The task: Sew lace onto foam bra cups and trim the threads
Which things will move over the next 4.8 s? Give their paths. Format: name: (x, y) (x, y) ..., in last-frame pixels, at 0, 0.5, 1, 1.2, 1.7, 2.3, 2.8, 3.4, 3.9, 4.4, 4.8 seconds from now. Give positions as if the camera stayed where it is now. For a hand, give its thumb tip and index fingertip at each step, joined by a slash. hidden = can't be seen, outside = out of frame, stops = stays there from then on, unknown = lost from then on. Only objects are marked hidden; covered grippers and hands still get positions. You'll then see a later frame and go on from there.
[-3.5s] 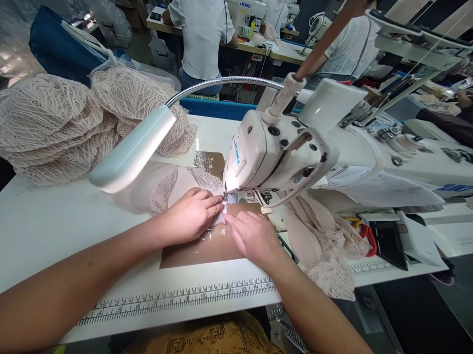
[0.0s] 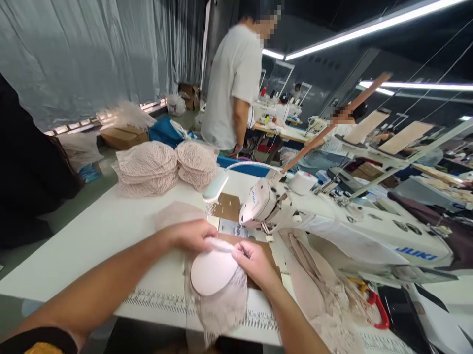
pale pink foam bra cup with lace: (217, 280) (215, 276) (215, 277) (215, 276) (217, 279) (217, 282) (222, 285) (225, 288) (211, 279) (210, 276) (217, 283)
left hand: (209, 248)/(214, 247) (229, 254)/(232, 241) (233, 253)/(228, 255) (233, 251)/(231, 255) (236, 255)/(226, 259) (212, 249)/(220, 248) (227, 244)/(227, 240) (224, 266)/(218, 261) (227, 253)/(227, 248) (222, 246)/(236, 236) (226, 265)/(215, 265)
right hand: (233, 249)/(237, 257) (235, 252)/(231, 247) (240, 249)/(235, 239) (244, 246)/(234, 240) (235, 251)/(232, 249) (235, 259)/(237, 261) (232, 256)/(236, 261) (236, 262)/(236, 263) (232, 253)/(231, 252) (232, 252)/(236, 257) (233, 254)/(233, 255)

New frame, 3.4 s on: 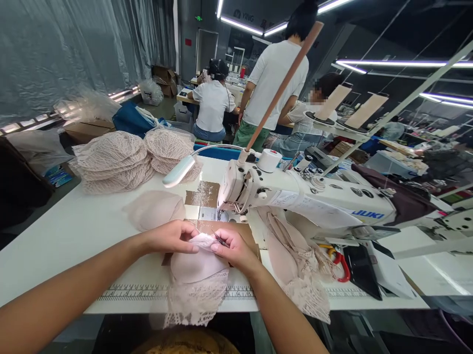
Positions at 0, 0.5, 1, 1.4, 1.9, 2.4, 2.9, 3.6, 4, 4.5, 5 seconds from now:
pale pink foam bra cup with lace: (198, 271) (193, 267) (192, 266) (197, 273) (199, 272) (203, 262) (221, 265) (221, 278) stops
pale pink foam bra cup with lace: (155, 210) (155, 210) (155, 210) (155, 210) (155, 210) (162, 213) (166, 233) (178, 249) (174, 258) stops
small metal thread snips: (221, 241) (219, 236) (220, 236) (222, 237) (225, 237) (224, 240) (231, 252) (217, 229) (215, 233) stops
left hand: (200, 251)/(196, 248) (203, 239)/(205, 234) (196, 233)/(214, 222) (202, 250)/(192, 252) (203, 236)/(204, 239) (181, 206)/(181, 195) (189, 212)/(184, 218) (191, 230)/(194, 225) (204, 236)/(198, 238) stops
right hand: (211, 246)/(213, 247) (208, 238)/(209, 237) (209, 237)/(214, 242) (210, 239)/(212, 240) (215, 240)/(212, 235) (222, 239)/(212, 235) (241, 255)/(236, 258) (207, 231)/(208, 237) (204, 234)/(203, 229) (207, 237)/(204, 229) (205, 234)/(204, 234)

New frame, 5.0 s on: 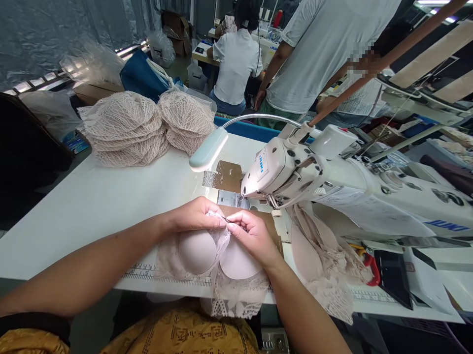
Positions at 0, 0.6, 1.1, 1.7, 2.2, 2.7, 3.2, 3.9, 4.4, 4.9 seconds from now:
left hand: (227, 225)/(222, 228) (200, 227)/(214, 218) (214, 217)/(215, 213) (222, 222)/(223, 217) (222, 222)/(218, 220) (220, 225)/(217, 222) (220, 226)/(217, 224) (217, 219)/(217, 216) (224, 229)/(219, 227) (225, 219)/(220, 225)

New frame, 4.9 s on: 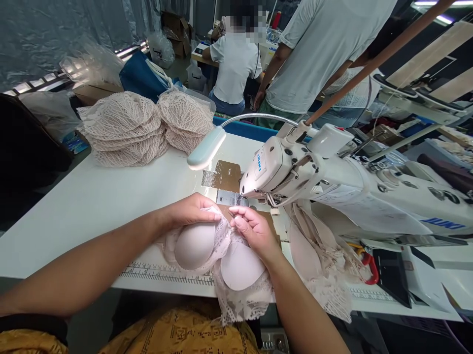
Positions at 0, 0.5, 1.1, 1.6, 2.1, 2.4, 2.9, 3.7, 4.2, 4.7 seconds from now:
pale pink foam bra cup with lace: (197, 243) (197, 249) (199, 250) (206, 239) (209, 237) (207, 231) (200, 234) (196, 218) hidden hidden
small metal thread snips: (238, 217) (234, 224) (234, 224) (240, 220) (242, 217) (243, 217) (241, 213) (244, 220) (284, 237) (288, 254)
left hand: (223, 218)/(219, 224) (225, 224)/(223, 228) (227, 220)/(220, 228) (211, 184)/(214, 204) (205, 213)/(211, 208) (205, 210)/(208, 198) (221, 215)/(218, 216) (213, 195)/(208, 201) unknown
right hand: (236, 217)/(229, 210) (226, 224)/(221, 218) (223, 225)/(222, 218) (228, 219)/(230, 222) (233, 216)/(233, 218) (233, 217)/(231, 212) (233, 218)/(228, 211) (234, 220)/(229, 214) (271, 234)/(266, 228) (279, 251)/(271, 238)

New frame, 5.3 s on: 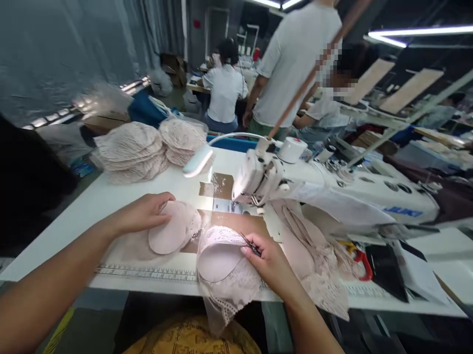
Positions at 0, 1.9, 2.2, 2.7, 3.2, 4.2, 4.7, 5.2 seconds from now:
small metal thread snips: (252, 247) (353, 257) (322, 301) (323, 291) (297, 274) (256, 246) (271, 268) (271, 268)
pale pink foam bra cup with lace: hidden hidden (326, 258) outside (153, 280) (112, 277) (98, 272) (98, 272)
pale pink foam bra cup with lace: hidden hidden hidden (267, 278) (149, 228) (185, 234) (195, 245) (200, 266)
left hand: (171, 216)/(176, 208) (216, 256)/(229, 239) (298, 245)/(292, 247) (243, 301)/(236, 302) (183, 256)/(184, 246) (139, 230)/(148, 206) (180, 255)/(182, 257) (172, 276)/(179, 271)
right hand: (244, 246)/(243, 252) (340, 248)/(337, 248) (304, 279)/(295, 275) (311, 283)/(302, 269) (293, 275)/(279, 260) (260, 245)/(257, 239) (237, 276)/(232, 267) (225, 293)/(205, 267)

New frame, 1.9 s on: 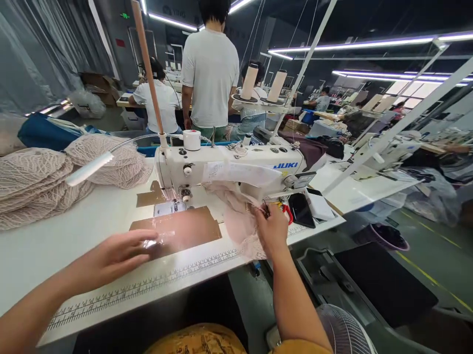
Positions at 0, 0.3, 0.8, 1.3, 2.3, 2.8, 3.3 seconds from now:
small metal thread snips: (265, 210) (236, 250) (249, 246) (230, 241) (195, 233) (194, 243) (194, 243)
pale pink foam bra cup with lace: hidden (233, 216) (163, 321) (44, 308) outside outside outside
pale pink foam bra cup with lace: hidden hidden (199, 255) (59, 261) (114, 250) (127, 257) (110, 269)
left hand: (146, 256)/(161, 236) (219, 216)/(221, 221) (153, 279)/(157, 286) (98, 270)/(107, 262) (40, 267)/(58, 238) (109, 275)/(117, 277) (80, 294)/(86, 285)
right hand: (259, 208)/(259, 209) (233, 242)/(226, 243) (247, 245)/(240, 237) (219, 242)/(215, 236) (199, 231)/(201, 228) (172, 266)/(171, 261) (140, 282)/(131, 271)

